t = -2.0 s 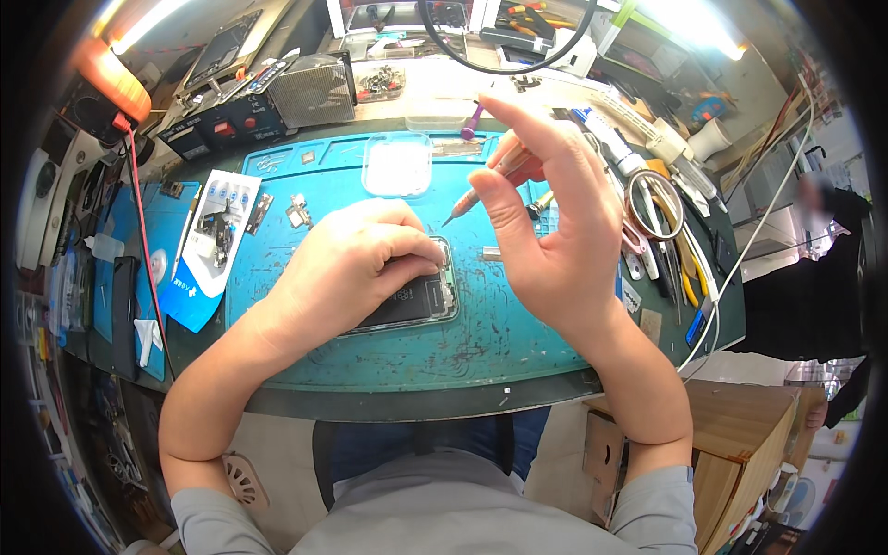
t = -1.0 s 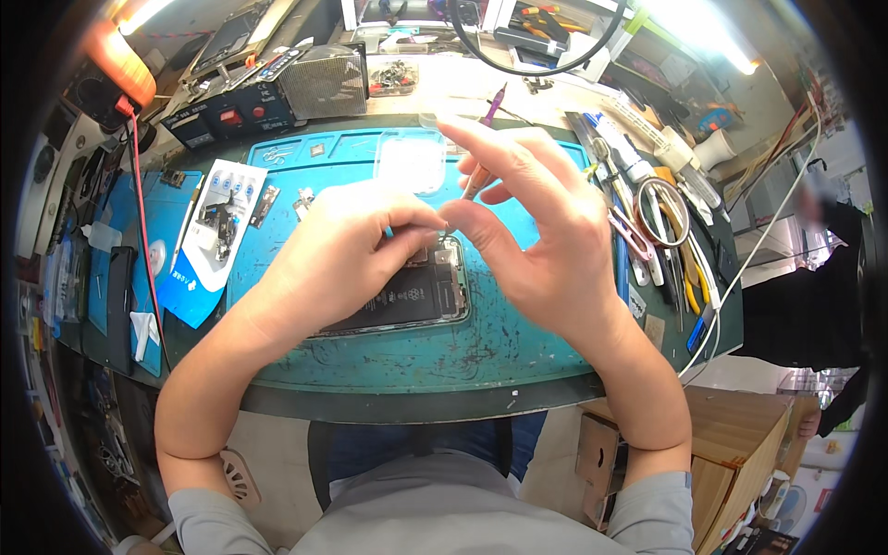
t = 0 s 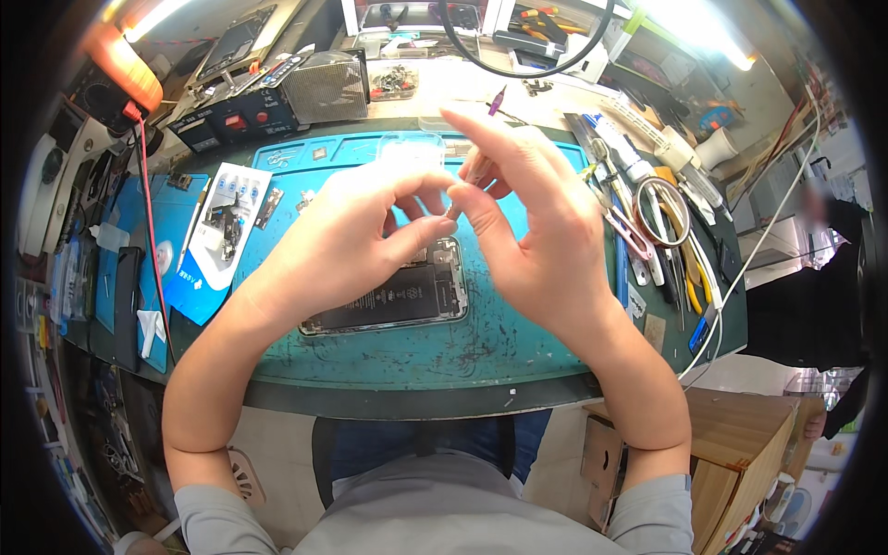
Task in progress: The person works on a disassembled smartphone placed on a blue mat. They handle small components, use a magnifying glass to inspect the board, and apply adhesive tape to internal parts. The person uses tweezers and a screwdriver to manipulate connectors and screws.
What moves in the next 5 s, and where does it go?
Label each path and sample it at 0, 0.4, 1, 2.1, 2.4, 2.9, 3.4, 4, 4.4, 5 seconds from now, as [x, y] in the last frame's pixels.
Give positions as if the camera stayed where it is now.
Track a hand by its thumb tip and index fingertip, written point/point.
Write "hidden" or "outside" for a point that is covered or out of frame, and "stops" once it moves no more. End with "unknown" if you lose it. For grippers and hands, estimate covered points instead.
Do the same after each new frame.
rose-gold precision screwdriver: [466, 191] [531, 155] [510, 241] [472, 247] [472, 247] [472, 247] [472, 247] [520, 210] [560, 208] [581, 276]
left hand: [435, 238]/[440, 200] [430, 257]/[430, 245] [426, 252]/[427, 237] [432, 244]/[427, 232] [433, 238]/[430, 228] [383, 165]/[377, 160] [348, 138]/[341, 133] [401, 335]/[417, 241] [396, 344]/[419, 230] [375, 345]/[415, 233]
right hand: [460, 189]/[447, 110] [526, 147]/[550, 63] [488, 225]/[493, 198] [463, 252]/[470, 242] [455, 258]/[471, 247] [483, 286]/[496, 275] [453, 158]/[466, 156] [523, 217]/[523, 189] [550, 196]/[552, 177] [674, 230]/[675, 218]

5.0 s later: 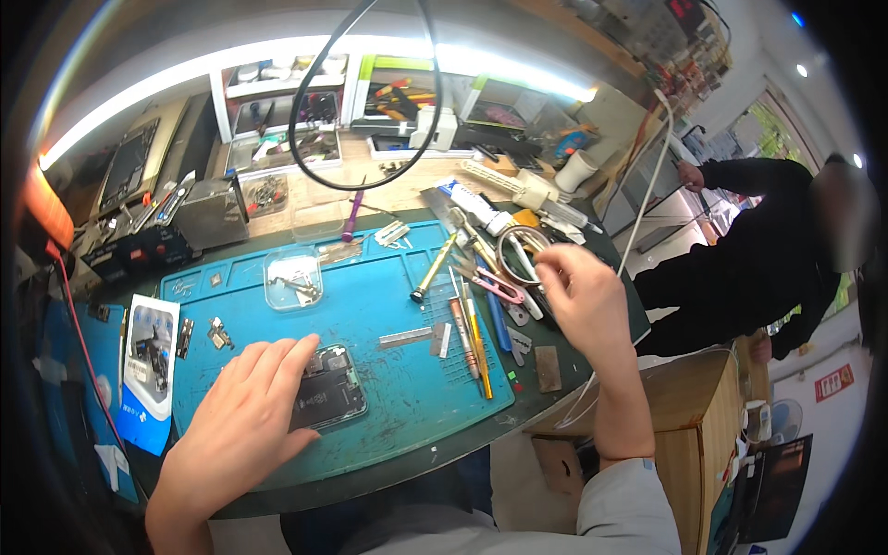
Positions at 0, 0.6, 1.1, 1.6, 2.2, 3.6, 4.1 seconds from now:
blue precision screwdriver: hidden hidden hidden hidden hidden [368, 335] [425, 332]
left hand: [308, 441]/[312, 341] [313, 429]/[316, 329] [372, 453]/[405, 433] [393, 512]/[433, 496] [229, 300]/[229, 253] [333, 385]/[342, 362] [295, 348]/[301, 295]
right hand: [539, 271]/[538, 259] [436, 241]/[439, 220] [267, 135]/[288, 132] [284, 119]/[292, 117] [463, 243]/[469, 224] [347, 354]/[337, 283] [411, 282]/[429, 262]

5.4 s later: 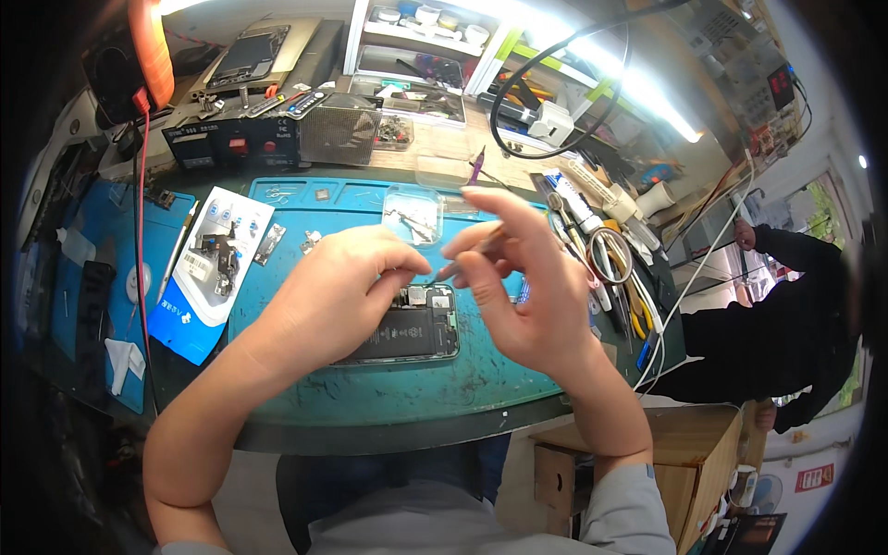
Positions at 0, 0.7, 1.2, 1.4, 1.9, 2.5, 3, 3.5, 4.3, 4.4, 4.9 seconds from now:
rose-gold precision screwdriver: [473, 254] [463, 256] [465, 257] [461, 255] [456, 252] [460, 250] [461, 249] [462, 251] [481, 245] [496, 242] [549, 284]
left hand: [406, 276]/[419, 264] [403, 293]/[419, 283] [401, 295]/[417, 284] [404, 293]/[419, 279] [413, 262]/[425, 217] [402, 251]/[408, 228] [394, 254]/[407, 217] [399, 274]/[409, 252] [403, 287]/[400, 275] [393, 270]/[390, 261] [385, 259]/[376, 251]
right hand: [464, 259]/[469, 190] [461, 261]/[452, 202] [454, 262]/[449, 211] [445, 269]/[442, 214] [442, 255]/[437, 194] [442, 263]/[431, 192] [447, 270]/[438, 193] [447, 266]/[444, 189] [464, 253]/[486, 173] [476, 248]/[497, 171] [566, 271]/[575, 266]

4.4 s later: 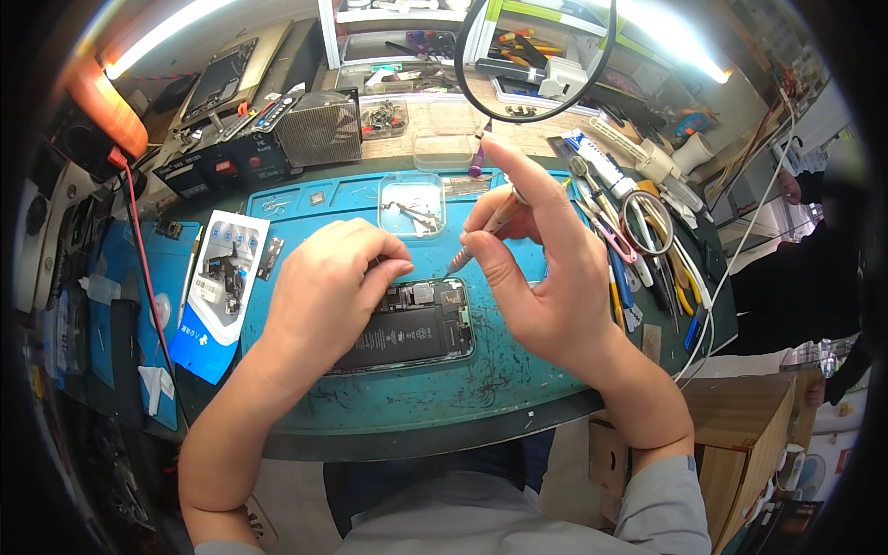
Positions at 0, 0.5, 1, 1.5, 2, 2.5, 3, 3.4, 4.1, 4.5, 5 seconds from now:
rose-gold precision screwdriver: [486, 230] [571, 265] stops
metal tweezers: hidden hidden [629, 271] [594, 296] [532, 301] [528, 307] [530, 306] [482, 206] [393, 189] [390, 183] [452, 162]
left hand: [398, 266]/[392, 259] [385, 258]/[374, 250] [376, 250]/[364, 246] [384, 253]/[374, 249] [391, 278]/[382, 276] [366, 248]/[357, 245] [332, 220]/[326, 215] [332, 221]/[325, 215] [346, 220]/[348, 213] [349, 217]/[346, 201] [339, 217]/[337, 196]
right hand: [473, 236]/[481, 144] [596, 245]/[606, 237] [644, 287]/[654, 291] [539, 307]/[530, 294] [486, 304]/[474, 282] [479, 307]/[465, 288] [481, 303]/[468, 287] [424, 226]/[412, 209] [365, 212]/[367, 200] [364, 208]/[370, 203] [406, 191]/[404, 174]

